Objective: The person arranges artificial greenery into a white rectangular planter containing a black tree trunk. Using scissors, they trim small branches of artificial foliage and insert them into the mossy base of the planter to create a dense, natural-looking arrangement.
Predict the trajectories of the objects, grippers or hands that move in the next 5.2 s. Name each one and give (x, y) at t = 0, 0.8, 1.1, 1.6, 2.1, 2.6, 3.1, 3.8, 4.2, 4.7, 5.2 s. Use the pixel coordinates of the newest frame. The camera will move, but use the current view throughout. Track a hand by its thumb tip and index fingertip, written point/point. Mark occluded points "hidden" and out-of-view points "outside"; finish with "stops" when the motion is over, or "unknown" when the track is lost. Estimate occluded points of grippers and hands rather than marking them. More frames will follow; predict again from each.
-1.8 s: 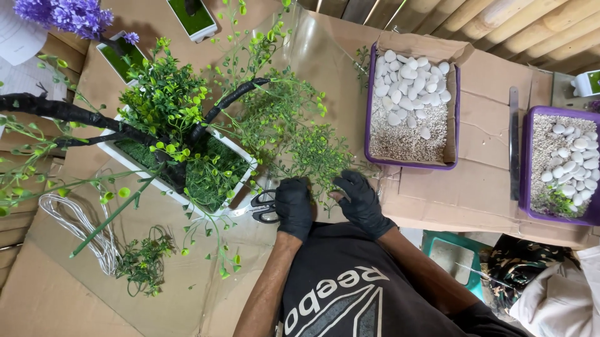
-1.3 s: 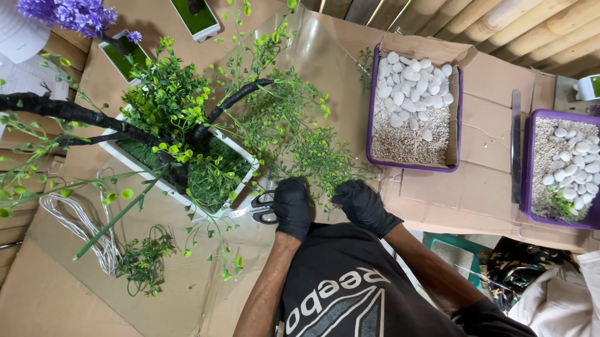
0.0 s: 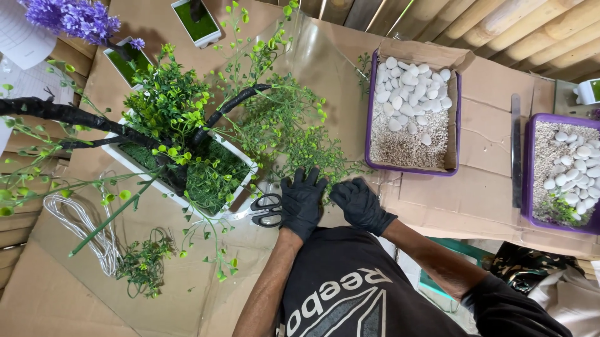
black-handled scissors: (255, 212) (255, 212) (255, 212) (255, 212) (255, 212) (255, 212) (251, 215) (270, 228) (339, 228) (334, 240) (331, 238)
small green foliage sprig: hidden (343, 170) (345, 188) (332, 192) (314, 193) (286, 230) (256, 241) (266, 243) (273, 242) (282, 237) (282, 236)
left hand: (317, 199)/(330, 175) (308, 179)/(311, 160) (312, 173)/(313, 156) (322, 187)/(319, 177) (307, 205)/(311, 196) (287, 235)/(288, 231) (250, 249)/(252, 236) (259, 248)/(261, 237) (264, 244)/(276, 240) (276, 239)/(282, 234) (274, 236)/(283, 232)
right hand: (336, 199)/(334, 195) (346, 162)/(349, 156) (339, 173)/(342, 166) (337, 186)/(338, 173) (339, 191)/(344, 182) (293, 201)/(292, 193) (259, 220)/(251, 206) (297, 239)/(290, 223) (355, 263)/(343, 224) (350, 269)/(351, 231) (349, 261)/(353, 227)

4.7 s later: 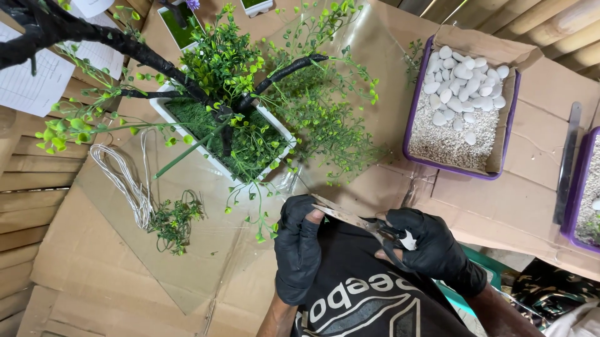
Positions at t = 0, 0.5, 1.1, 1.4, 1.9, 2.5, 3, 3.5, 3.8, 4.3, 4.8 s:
right hand: (379, 256)/(385, 218) (379, 248)/(389, 215) (382, 244)/(393, 214) (387, 238)/(395, 215) (381, 247)/(393, 214) (382, 245)/(392, 216) (385, 239)/(396, 213) (379, 247)/(387, 215) stops

